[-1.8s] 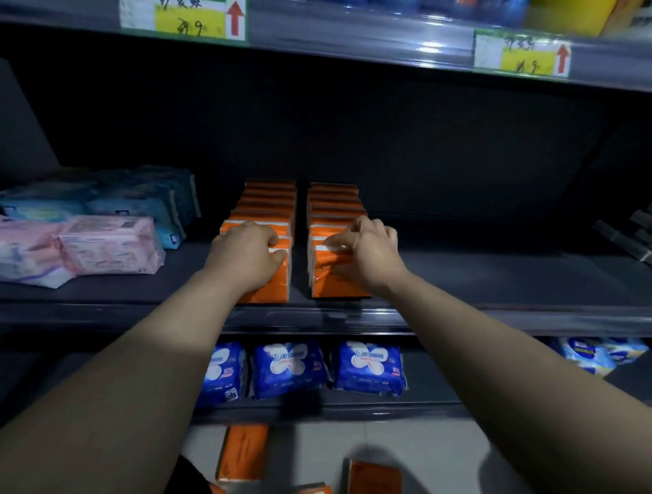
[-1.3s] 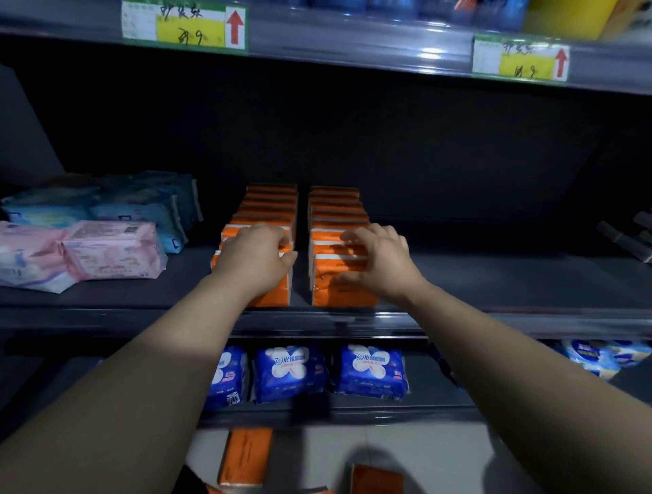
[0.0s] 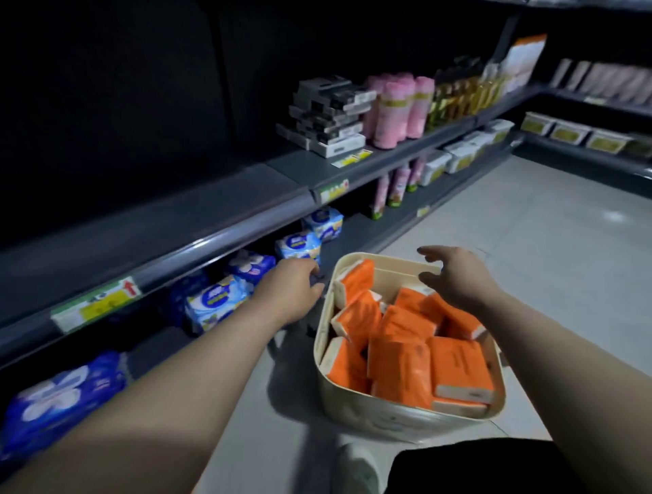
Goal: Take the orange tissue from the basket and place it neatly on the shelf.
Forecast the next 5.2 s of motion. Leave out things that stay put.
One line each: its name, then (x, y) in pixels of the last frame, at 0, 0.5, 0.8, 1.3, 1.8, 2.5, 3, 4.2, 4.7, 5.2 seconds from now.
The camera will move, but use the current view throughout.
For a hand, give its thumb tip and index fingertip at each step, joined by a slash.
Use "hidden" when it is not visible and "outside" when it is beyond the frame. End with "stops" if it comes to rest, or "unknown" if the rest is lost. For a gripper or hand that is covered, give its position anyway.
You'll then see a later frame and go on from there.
orange tissue pack: (359, 318) (359, 318) (365, 318) (376, 274) (352, 267) (97, 280) outside outside outside outside
orange tissue pack: (458, 319) (458, 319) (464, 303) (458, 300) (428, 273) (199, 232) (9, 253) outside outside outside
left hand: (322, 283)/(317, 274) (357, 320)/(345, 311) (360, 324)/(354, 315) (371, 275)/(368, 252) (346, 266)/(345, 244) (60, 289)/(58, 266) outside outside outside outside
right hand: (421, 274)/(418, 248) (469, 295)/(464, 271) (481, 293)/(482, 277) (469, 305)/(482, 285) (435, 284)/(442, 266) (183, 252)/(217, 216) (5, 273)/(14, 223) outside outside outside

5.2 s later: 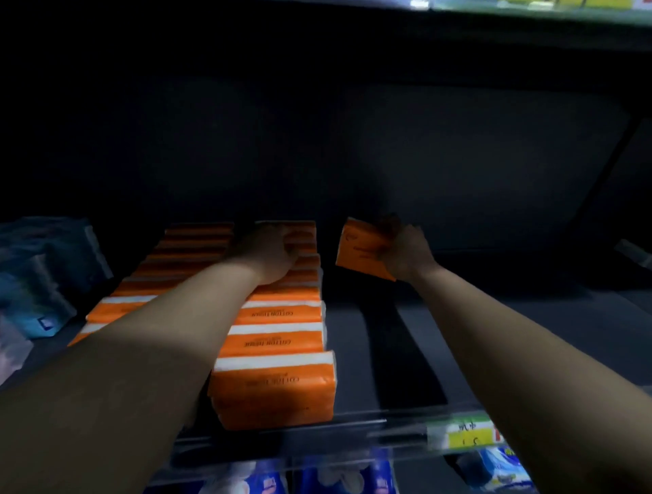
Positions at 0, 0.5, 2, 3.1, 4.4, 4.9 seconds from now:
orange tissue pack: (367, 249) (353, 245) (352, 229) stops
orange tissue pack: hidden hidden outside outside (519, 332) (378, 260)
orange tissue pack: outside outside outside outside outside (508, 296)
left hand: (300, 247)/(295, 229) (299, 248)/(291, 232) outside outside (498, 329)/(483, 306) (358, 254)/(356, 234)
right hand: (371, 249)/(377, 226) (378, 237)/(360, 213) outside outside outside (495, 286)/(511, 286)

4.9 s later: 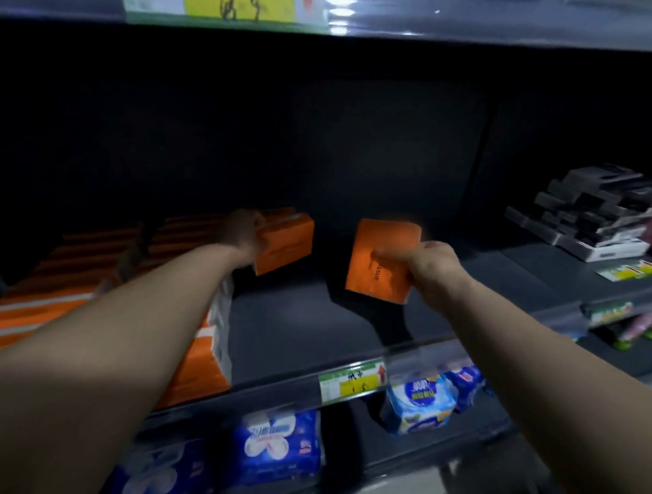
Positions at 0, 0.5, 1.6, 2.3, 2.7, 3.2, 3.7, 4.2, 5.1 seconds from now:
orange tissue pack: (282, 243) (271, 242) (268, 224) stops
orange tissue pack: (383, 260) (352, 242) (269, 254) (272, 242) stops
left hand: (262, 239)/(262, 222) (248, 227)/(248, 221) (212, 244)/(208, 241) (320, 275)/(307, 265) (550, 378)/(523, 352) outside outside outside outside
right hand: (373, 253)/(388, 252) (346, 234)/(360, 224) (264, 248)/(258, 218) (382, 292)/(374, 258) outside outside outside outside outside

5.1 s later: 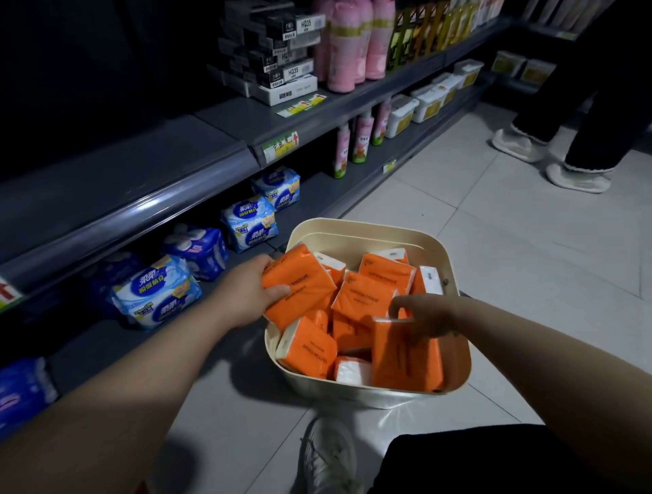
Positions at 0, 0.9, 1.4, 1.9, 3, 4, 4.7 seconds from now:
orange tissue pack: (297, 286) outside outside outside outside stops
orange tissue pack: (401, 352) (71, 160) outside outside outside outside outside
orange tissue pack: (307, 347) (307, 347) (307, 347) (307, 347) (307, 347) (307, 347) (318, 355)
left hand: (292, 286)/(281, 270) outside outside outside outside (233, 243)/(227, 232) (319, 343)/(313, 328)
right hand: (406, 339)/(387, 319) (63, 126)/(64, 148) outside outside outside (325, 244)/(320, 207) (417, 300)/(408, 270)

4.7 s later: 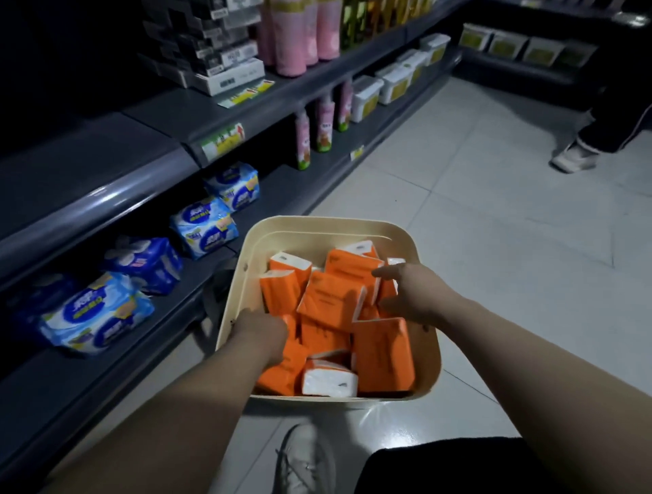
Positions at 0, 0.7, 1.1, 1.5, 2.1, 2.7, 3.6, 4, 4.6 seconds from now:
orange tissue pack: (281, 367) (276, 298) (263, 290) (155, 266) outside outside outside outside outside
orange tissue pack: (383, 354) (383, 357) (382, 356) (293, 248) outside outside outside outside outside
left hand: (282, 353)/(277, 337) (279, 304)/(270, 270) (268, 296)/(250, 249) (161, 248)/(130, 223) outside outside outside outside outside
right hand: (380, 299)/(371, 267) (378, 337)/(376, 314) (384, 343)/(374, 313) (298, 240)/(294, 200) outside outside outside outside outside

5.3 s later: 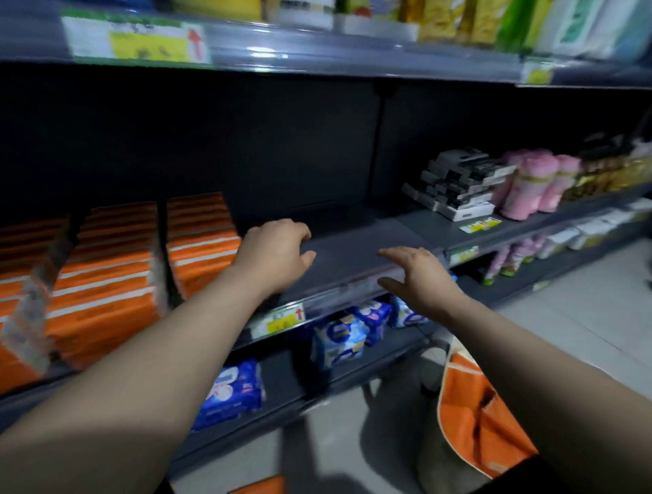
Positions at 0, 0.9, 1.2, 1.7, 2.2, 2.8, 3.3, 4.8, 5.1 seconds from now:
orange tissue pack: hidden (546, 416) (537, 424) (507, 451) (487, 363) (436, 323) (310, 277) (223, 292) (221, 295)
orange tissue pack: (565, 400) (565, 400) (565, 400) (565, 400) (544, 398) (515, 341) (393, 263) (293, 240) (284, 221)
left hand: (316, 250)/(310, 234) (528, 407)/(532, 385) (526, 421)/(537, 393) (510, 441)/(508, 423) (492, 354)/(485, 342) (441, 319)/(431, 300) (315, 270)/(303, 257) (226, 281)/(192, 235) (217, 223)/(199, 211)
right hand: (378, 279)/(377, 249) (618, 404)/(613, 378) (621, 412)/(612, 389) (596, 400)/(585, 382) (563, 402)/(554, 384) (524, 337)/(527, 327) (404, 257)/(412, 245) (308, 239)/(308, 216) (298, 219)/(293, 207)

